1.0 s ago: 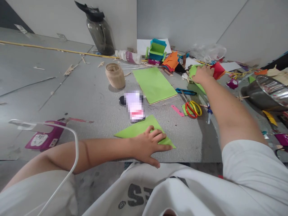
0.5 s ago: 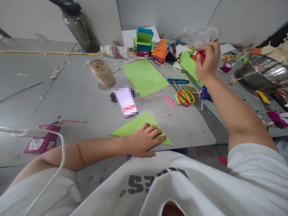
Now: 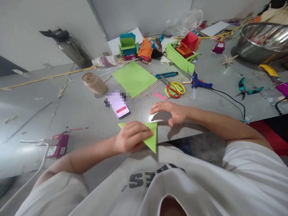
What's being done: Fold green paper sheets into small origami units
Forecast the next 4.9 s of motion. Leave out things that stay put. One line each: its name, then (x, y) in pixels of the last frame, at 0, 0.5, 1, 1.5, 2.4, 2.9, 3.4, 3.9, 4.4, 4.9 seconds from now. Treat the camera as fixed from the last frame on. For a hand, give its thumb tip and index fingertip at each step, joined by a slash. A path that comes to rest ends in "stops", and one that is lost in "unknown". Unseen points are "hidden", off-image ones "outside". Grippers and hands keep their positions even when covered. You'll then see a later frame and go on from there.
folded green paper sheet: (148, 133) (144, 105) (149, 108) (149, 108) (149, 107) (143, 105) (150, 104) (157, 107) (158, 111) (157, 112)
left hand: (148, 137)/(153, 135) (141, 109)/(127, 95) (143, 112)/(134, 99) (142, 112)/(135, 100) (139, 111)/(133, 99) (137, 109)/(131, 102) (158, 132)/(144, 103) (158, 132)/(156, 123) (154, 130)/(154, 123) (154, 128)/(152, 125)
right hand: (168, 131)/(148, 117) (150, 110)/(160, 111) (191, 69)/(194, 66) (188, 69)/(188, 70) (190, 59)/(190, 55) (148, 112)/(155, 113) (144, 120)/(155, 122) (147, 132)/(155, 124) (147, 132)/(159, 120) (145, 125)/(157, 120)

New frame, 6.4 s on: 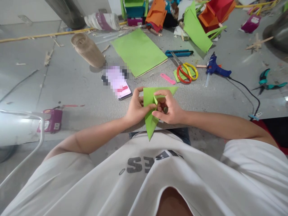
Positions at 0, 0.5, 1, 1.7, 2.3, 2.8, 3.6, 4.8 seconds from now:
folded green paper sheet: (153, 106) (155, 105) (152, 88) (157, 80) (167, 75) (159, 70) (156, 85) (153, 108)
left hand: (158, 106)/(146, 91) (151, 100)/(138, 76) (133, 80)/(118, 68) (147, 97)/(145, 83) (145, 90)/(144, 93) (142, 86)/(139, 92) (142, 92)/(130, 78) (153, 97)/(151, 96)
right hand: (152, 114)/(151, 98) (164, 100)/(159, 97) (170, 89)/(163, 86) (183, 68)/(182, 75) (180, 85)/(180, 81) (174, 80)/(180, 79) (170, 77)/(172, 77) (145, 97)/(155, 95)

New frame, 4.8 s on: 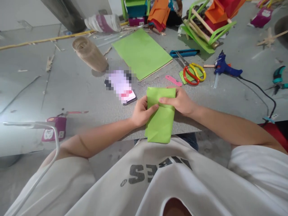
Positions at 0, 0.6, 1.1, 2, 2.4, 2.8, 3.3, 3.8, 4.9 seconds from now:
folded green paper sheet: (161, 114) (157, 115) (159, 115) (167, 114) (166, 114) (165, 112) (160, 105) (154, 99) (159, 116)
left hand: (162, 103)/(157, 100) (156, 98)/(150, 111) (154, 100)/(148, 90) (154, 102)/(150, 92) (156, 103)/(151, 93) (154, 98)/(151, 92) (146, 88)/(143, 85) (145, 90)/(143, 93) (155, 100)/(153, 108)
right hand: (153, 103)/(163, 99) (152, 108)/(158, 101) (151, 107)/(157, 102) (156, 100)/(158, 99) (154, 101)/(160, 97) (154, 102)/(162, 95) (154, 112)/(155, 101) (152, 112)/(154, 105) (154, 101)/(165, 105)

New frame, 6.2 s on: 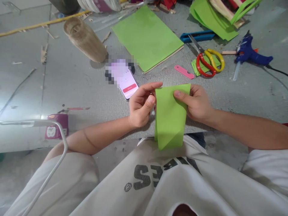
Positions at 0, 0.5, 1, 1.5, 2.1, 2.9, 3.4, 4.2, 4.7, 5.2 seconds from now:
folded green paper sheet: (171, 115) (172, 116) (172, 114) (170, 113) (170, 113) (170, 113) (168, 114) (165, 116) (166, 108) (165, 104)
left hand: (155, 95)/(160, 86) (160, 96)/(161, 89) (162, 96)/(161, 88) (169, 93)/(161, 104) (166, 95)/(165, 99) (165, 96)/(164, 101) (163, 94)/(160, 102) (158, 91)/(157, 98) (163, 95)/(160, 96) (159, 95)/(159, 96)
right hand: (167, 94)/(169, 98) (165, 95)/(168, 98) (164, 95)/(172, 98) (161, 95)/(181, 102) (163, 92)/(176, 102) (163, 92)/(176, 102) (173, 86)/(179, 99) (175, 84)/(182, 99) (178, 78)/(186, 94) (177, 81)/(191, 98)

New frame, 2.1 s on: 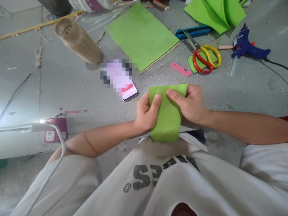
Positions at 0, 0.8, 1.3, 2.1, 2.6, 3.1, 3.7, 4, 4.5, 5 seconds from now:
folded green paper sheet: (167, 112) (167, 112) (166, 113) (163, 115) (164, 107) (162, 103) (158, 95) (155, 90) (153, 82) (141, 69)
left hand: (162, 94)/(162, 98) (161, 95)/(162, 100) (159, 93)/(157, 101) (154, 91)/(154, 97) (159, 94)/(157, 96) (155, 94)/(156, 95) (146, 90)/(150, 88) (142, 87)/(146, 85) (146, 90)/(145, 78) (137, 82)/(135, 70)
right hand: (159, 91)/(173, 101) (159, 91)/(173, 100) (168, 85)/(176, 97) (170, 82)/(179, 97) (173, 76)/(183, 92) (172, 79)/(188, 95) (161, 91)/(179, 101) (161, 92)/(177, 102) (164, 88)/(181, 100) (160, 93)/(174, 102)

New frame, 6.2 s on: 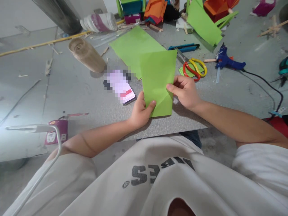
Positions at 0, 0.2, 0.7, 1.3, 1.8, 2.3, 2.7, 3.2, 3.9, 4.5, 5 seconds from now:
folded green paper sheet: (158, 83) (159, 84) (169, 69) (170, 67) (176, 62) (179, 57) (177, 57) (165, 66) (146, 78) (157, 75) (159, 82)
left hand: (156, 101)/(153, 93) (156, 101)/(153, 95) (156, 102)/(150, 92) (154, 103)/(147, 88) (153, 102)/(149, 87) (151, 100)/(149, 87) (152, 97)/(149, 90) (164, 104)/(157, 106) (168, 105)/(159, 110) (166, 103)/(158, 114) (167, 103)/(159, 114)
right hand: (159, 86)/(169, 89) (157, 91)/(166, 91) (162, 83)/(164, 89) (156, 95)/(159, 90) (159, 90)/(161, 87) (159, 90)/(162, 88) (157, 91)/(162, 89) (155, 100)/(161, 98) (154, 104)/(163, 105) (162, 115)/(169, 109) (170, 114)/(180, 108)

